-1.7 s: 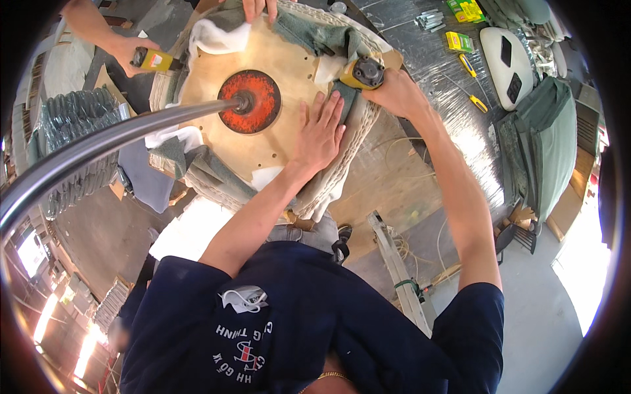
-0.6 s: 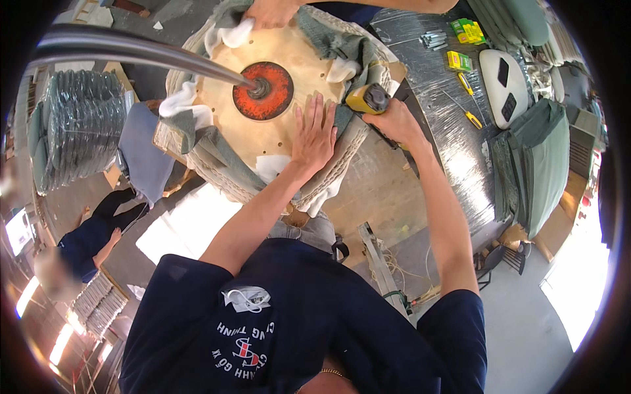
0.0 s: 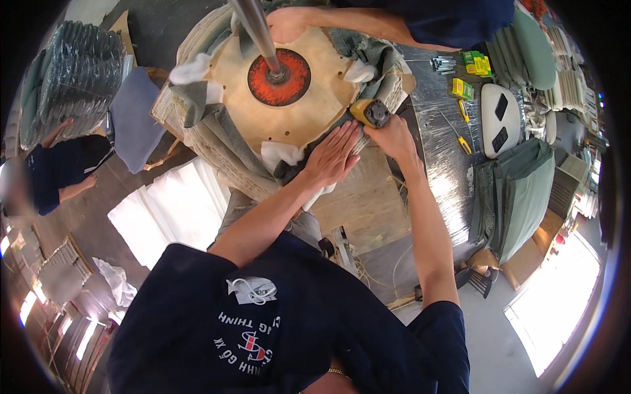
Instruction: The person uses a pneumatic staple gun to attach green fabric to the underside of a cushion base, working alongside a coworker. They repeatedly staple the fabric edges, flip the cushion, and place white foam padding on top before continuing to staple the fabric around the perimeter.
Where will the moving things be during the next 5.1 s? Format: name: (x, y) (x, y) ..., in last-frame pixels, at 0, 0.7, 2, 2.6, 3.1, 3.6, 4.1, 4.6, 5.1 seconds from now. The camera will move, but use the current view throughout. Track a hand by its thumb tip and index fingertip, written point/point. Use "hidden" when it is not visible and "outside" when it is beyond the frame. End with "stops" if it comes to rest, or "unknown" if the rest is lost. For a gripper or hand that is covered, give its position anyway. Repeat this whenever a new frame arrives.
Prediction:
yellow pneumatic staple gun: (371, 113) (364, 124) (341, 144) (330, 187) (322, 220) (315, 218) (310, 194) (313, 185) (314, 178)
left hand: (355, 156)/(356, 128) (344, 171)/(339, 140) (150, 334)/(136, 329) unknown
right hand: (367, 127)/(381, 125) (359, 136)/(369, 131) (339, 159)/(354, 154) (356, 156)/(366, 164) (306, 226)/(330, 218) (303, 219)/(333, 211) (297, 203)/(329, 184) (305, 190)/(331, 176) (304, 181)/(326, 171)

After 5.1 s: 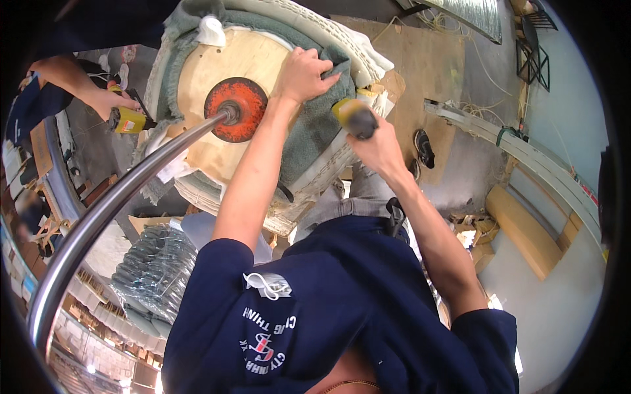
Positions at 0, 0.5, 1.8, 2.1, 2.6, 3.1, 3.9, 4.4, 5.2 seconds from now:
yellow pneumatic staple gun: (355, 116) (341, 106) (357, 99) (353, 113) (341, 145) (325, 168) (436, 166) (511, 134) (487, 33)
green upholstered seat cushion with plywood base: (246, 110) (243, 110) (242, 120) (242, 120) (242, 120) (242, 120) (244, 118) (230, 111) (230, 111)
white padded seat mould turntable: (266, 116) (266, 116) (266, 116) (266, 116) (266, 116) (266, 116) (266, 111) (253, 105) (253, 105)
left hand: (337, 75)/(325, 72) (330, 54)/(315, 55) (359, 141)/(337, 104) (354, 157)/(333, 121) (345, 166)/(327, 133) (276, 171)/(268, 154) (259, 182)/(258, 170) (442, 143)/(436, 130) (448, 9)/(439, 2)
right hand: (353, 130)/(354, 100) (345, 113)/(342, 82) (359, 102)/(373, 104) (354, 115)/(370, 116) (344, 139)/(362, 138) (326, 163)/(346, 160) (422, 143)/(409, 146) (489, 124)/(488, 127) (474, 44)/(472, 27)

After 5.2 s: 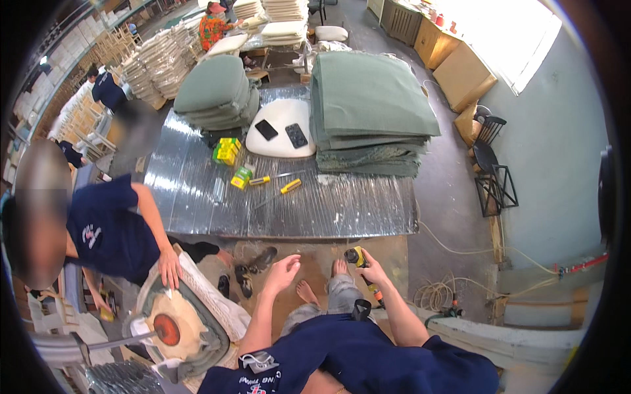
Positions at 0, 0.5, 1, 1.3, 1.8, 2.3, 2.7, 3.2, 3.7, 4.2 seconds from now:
yellow pneumatic staple gun: (357, 259) (368, 201) (366, 207) stops
green fabric sheet: (373, 94) (373, 94) (365, 100) (369, 94) (363, 108) (284, 215) (214, 320) (204, 367) (188, 383) (127, 321)
left hand: (297, 266)/(297, 258) (292, 353)/(291, 355) (290, 306)/(289, 309) (300, 281)/(296, 280) (241, 318)/(226, 327) (235, 335)/(225, 337) (205, 344)/(191, 331) (169, 390)/(163, 385) outside (77, 367)/(81, 367)
right hand: (355, 271)/(360, 249) (360, 214)/(364, 200) (343, 115)/(353, 111) (351, 109)/(355, 109) (411, 88)/(402, 83) (276, 186)/(270, 193) (212, 348)/(214, 344) (191, 353)/(190, 355) (185, 304)/(183, 300) (79, 219)/(81, 215)

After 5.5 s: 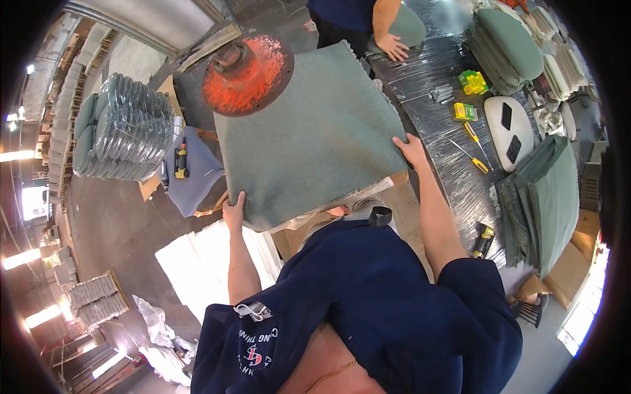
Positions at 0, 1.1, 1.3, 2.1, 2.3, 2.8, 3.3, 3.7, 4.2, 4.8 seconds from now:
plywood seat base with white foam padding: hidden hidden hidden (242, 275) (242, 275) (242, 275) (242, 270) (225, 266) (169, 302) (155, 318)
left hand: (244, 193)/(231, 199) (245, 206)/(240, 210) (235, 211)/(228, 216) (283, 257)/(279, 256) (340, 287)/(343, 290) (293, 299)/(297, 298) (265, 277)/(275, 281) (231, 284)/(235, 281) (118, 335)/(119, 330) (74, 362)/(72, 348)
right hand: (393, 141)/(399, 137) (404, 149)/(409, 150) (408, 145)/(416, 139) (345, 197)/(339, 188) (345, 229)/(340, 224) (327, 235)/(328, 231) (364, 244)/(370, 240) (342, 260)/(346, 256) (238, 280)/(225, 253) (218, 325)/(207, 303)

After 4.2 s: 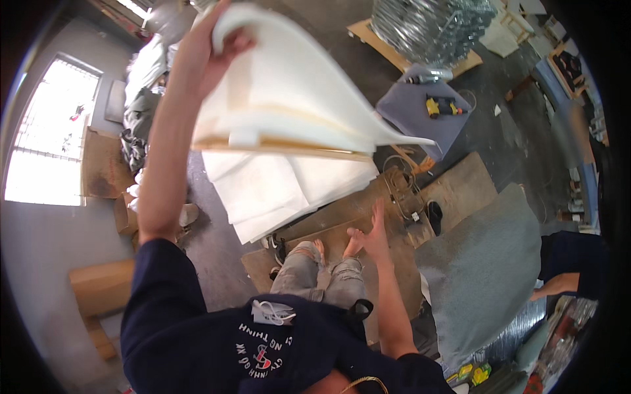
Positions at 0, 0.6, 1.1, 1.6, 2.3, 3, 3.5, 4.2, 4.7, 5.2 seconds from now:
plywood seat base with white foam padding: (286, 108) (284, 104) (270, 217) (413, 205) (510, 280) (502, 279) (487, 280) (487, 271) stops
right hand: (353, 228)/(380, 201) (323, 254)/(339, 213) (308, 269)/(308, 246) (456, 325)/(456, 290) (482, 354)/(489, 337) (488, 345)/(484, 333) (476, 339)/(471, 328) (471, 333)/(463, 326) stops

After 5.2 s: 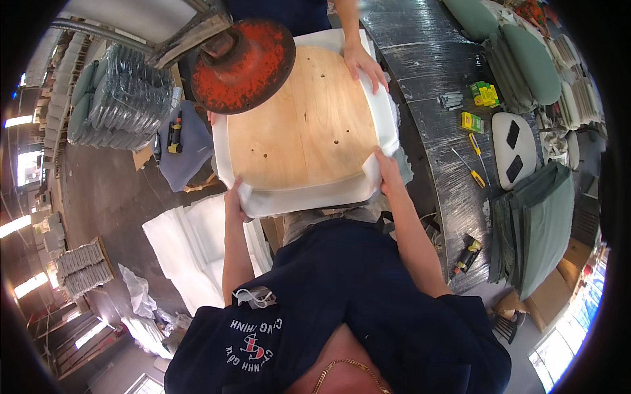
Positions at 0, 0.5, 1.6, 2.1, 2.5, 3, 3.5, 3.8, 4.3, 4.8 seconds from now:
left hand: (240, 177)/(246, 179) (240, 178)/(232, 182) (230, 129)/(214, 140) (230, 129)/(214, 140) (230, 129)/(215, 140) (229, 130)/(214, 141) (231, 131)/(214, 142) (233, 133)/(216, 143) (235, 137)/(214, 144) (305, 176)/(315, 165)
right hand: (376, 147)/(371, 155) (384, 109)/(402, 105) (374, 101)/(393, 104) (375, 103)/(393, 105) (375, 102)/(393, 104) (375, 104)/(393, 104) (375, 102)/(395, 100) (371, 103)/(393, 98) (366, 104)/(386, 98) (326, 133)/(331, 118)

